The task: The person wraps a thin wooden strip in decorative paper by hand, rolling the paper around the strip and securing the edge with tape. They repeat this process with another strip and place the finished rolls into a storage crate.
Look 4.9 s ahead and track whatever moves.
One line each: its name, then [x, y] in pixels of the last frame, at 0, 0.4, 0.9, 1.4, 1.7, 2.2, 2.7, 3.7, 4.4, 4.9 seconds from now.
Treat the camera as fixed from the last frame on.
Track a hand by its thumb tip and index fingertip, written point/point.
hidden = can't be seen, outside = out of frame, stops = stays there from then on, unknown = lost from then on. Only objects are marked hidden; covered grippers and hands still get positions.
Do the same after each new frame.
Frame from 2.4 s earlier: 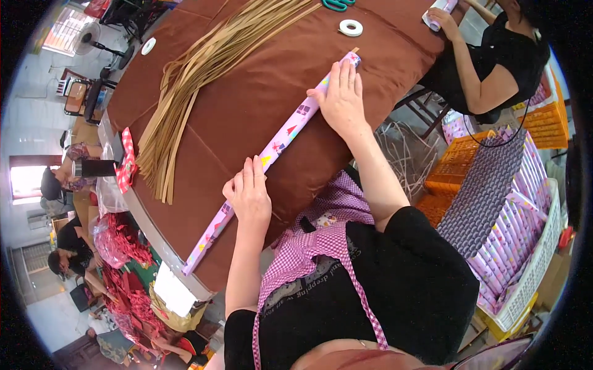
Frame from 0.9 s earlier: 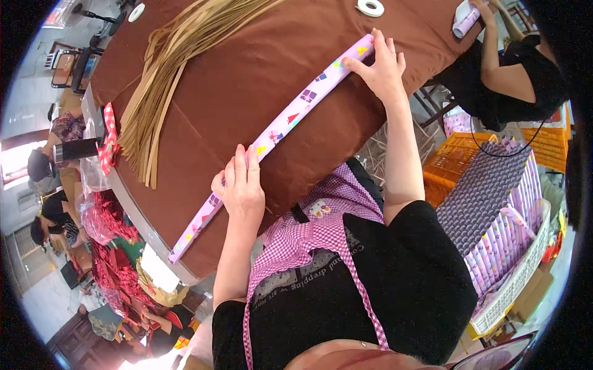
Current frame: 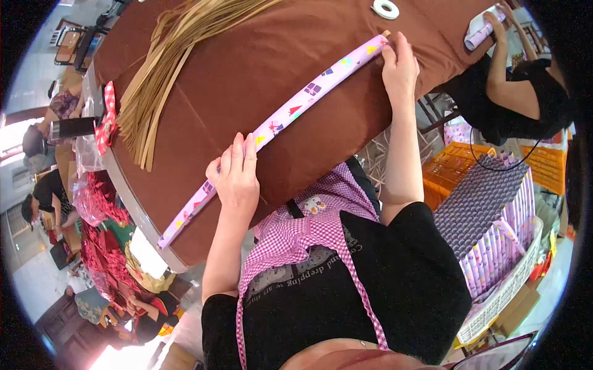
purple patterned wrapping paper roll: [269, 129] [264, 133] [258, 139] [243, 151] [237, 170] [213, 173] [212, 181] [208, 178] stops
left hand: [245, 159]/[247, 137] [250, 157]/[248, 133] [256, 157]/[251, 134] [247, 186]/[234, 180] [204, 210]/[199, 210] [190, 190]/[181, 191] [192, 183]/[190, 184] [184, 187]/[185, 183] [176, 191]/[181, 183] [175, 187]/[180, 182]
right hand: [383, 45]/[396, 31] [354, 70]/[345, 49] [319, 106]/[292, 84] [308, 106]/[285, 99] [307, 132]/[284, 124] [281, 154]/[256, 147] [274, 165]/[249, 157] stops

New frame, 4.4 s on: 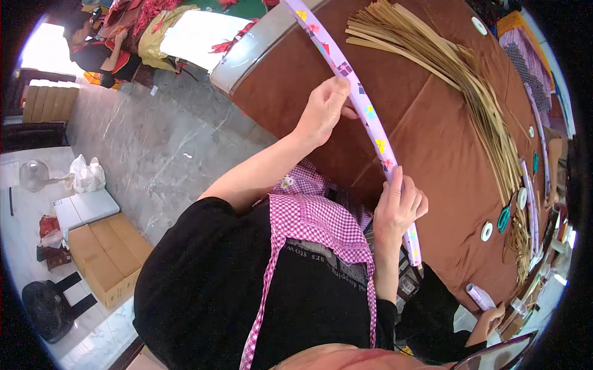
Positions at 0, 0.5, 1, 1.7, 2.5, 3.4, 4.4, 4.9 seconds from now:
purple patterned wrapping paper roll: [372, 120] [369, 120] [373, 120] [381, 135] [378, 127] stops
left hand: [353, 85]/[355, 87] [352, 82]/[352, 84] [333, 70]/[349, 81] [381, 150]/[377, 101] [359, 121]/[350, 76] [346, 106]/[331, 62] [349, 67]/[305, 36] [335, 31]/[296, 11]
right hand: [388, 185]/[400, 167] [385, 184]/[396, 167] [390, 185]/[401, 167] [401, 193]/[410, 175] stops

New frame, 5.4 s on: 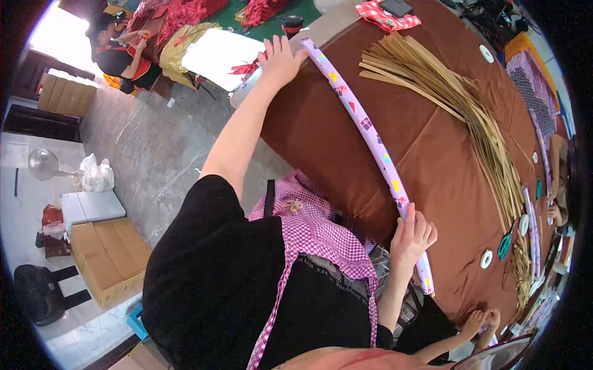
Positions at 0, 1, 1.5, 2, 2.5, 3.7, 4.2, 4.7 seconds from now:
purple patterned wrapping paper roll: [382, 155] [382, 154] [393, 162] [405, 185] stops
left hand: [309, 53]/[284, 35] [321, 56]/[300, 32] [315, 70]/[318, 44] [328, 111]/[334, 100] [330, 113]/[336, 103] [325, 110]/[332, 102] stops
right hand: [402, 220]/[413, 203] [403, 221]/[414, 204] [423, 227]/[429, 209] [445, 249]/[457, 231] [345, 132]/[355, 104] [401, 195]/[416, 182] [401, 193]/[408, 183] [404, 192]/[417, 180]

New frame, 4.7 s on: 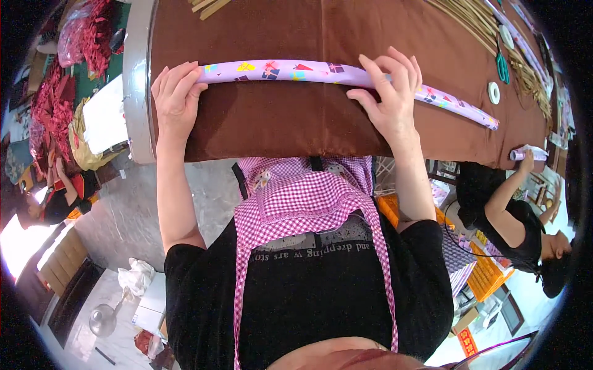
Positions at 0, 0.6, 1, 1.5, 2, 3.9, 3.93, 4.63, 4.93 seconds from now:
purple patterned wrapping paper roll: [350, 76] [350, 81] [348, 81] [348, 81] [355, 87] [318, 75] stops
left hand: [202, 81]/[200, 69] [200, 82]/[198, 68] [197, 82]/[196, 68] [195, 80]/[195, 68] [190, 80]/[191, 67] [324, 150]/[318, 104] [324, 150]/[317, 104] [311, 127]/[286, 79] [297, 136]/[271, 89]
right hand: [356, 85]/[360, 64] [386, 101]/[397, 67] [382, 100]/[381, 78] [376, 98]/[371, 74] [433, 119]/[439, 95] [407, 111]/[409, 88] stops

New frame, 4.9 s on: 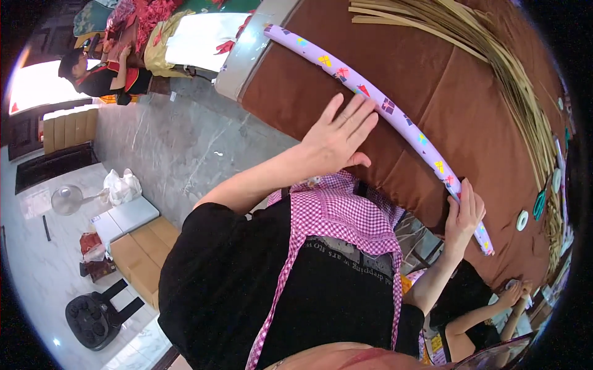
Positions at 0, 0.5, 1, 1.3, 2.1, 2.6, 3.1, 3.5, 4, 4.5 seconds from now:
purple patterned wrapping paper roll: [410, 129] [407, 132] [407, 133] [405, 132] [407, 133] [403, 128] [418, 145] [415, 141] [423, 150] [429, 160]
left hand: [365, 163]/[373, 114] [347, 137]/[344, 89] [308, 80]/[291, 41] [299, 79]/[285, 38] [360, 104]/[384, 90] [363, 104]/[382, 90] [354, 97]/[372, 84] [357, 94]/[375, 80] [355, 94]/[368, 76] [357, 100]/[373, 86]
right hand: [455, 198]/[466, 180] [455, 199]/[465, 182] [455, 202]/[465, 183] [453, 200]/[464, 180] [424, 169]/[440, 137] [392, 155]/[405, 114] [356, 144]/[378, 101] [356, 160]/[387, 124] [402, 184]/[447, 164] [463, 228]/[488, 235]

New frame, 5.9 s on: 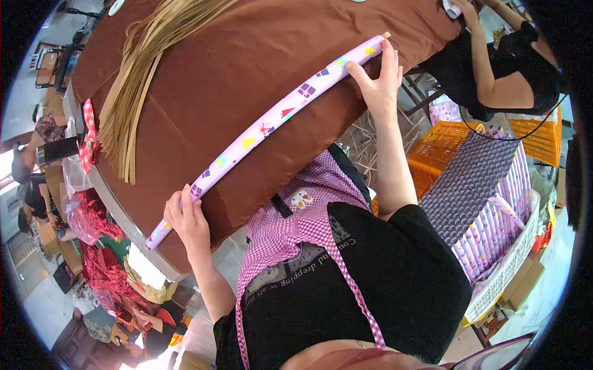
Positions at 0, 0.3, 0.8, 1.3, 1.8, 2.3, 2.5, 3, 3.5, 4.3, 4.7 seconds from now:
purple patterned wrapping paper roll: [250, 140] [247, 144] [238, 149] [233, 154] [231, 163] [228, 163] [227, 163] [219, 165] [228, 154] [243, 135] [246, 132]
left hand: [196, 200]/[187, 185] [197, 201]/[187, 187] [206, 194]/[184, 181] [206, 196]/[187, 182] [216, 195]/[194, 183] [227, 179]/[208, 171] [220, 186]/[193, 175] [185, 213]/[159, 207] [176, 216]/[154, 207] [169, 217]/[151, 207] [167, 219]/[151, 208]
right hand: [352, 63]/[383, 42] [366, 65]/[385, 43] [344, 70]/[346, 37] [296, 96]/[279, 66] [251, 155]/[229, 146] [250, 152]/[229, 146] [254, 145]/[234, 139] [247, 149]/[219, 134] [213, 218]/[186, 186] [284, 141]/[288, 94] [328, 101]/[352, 61]

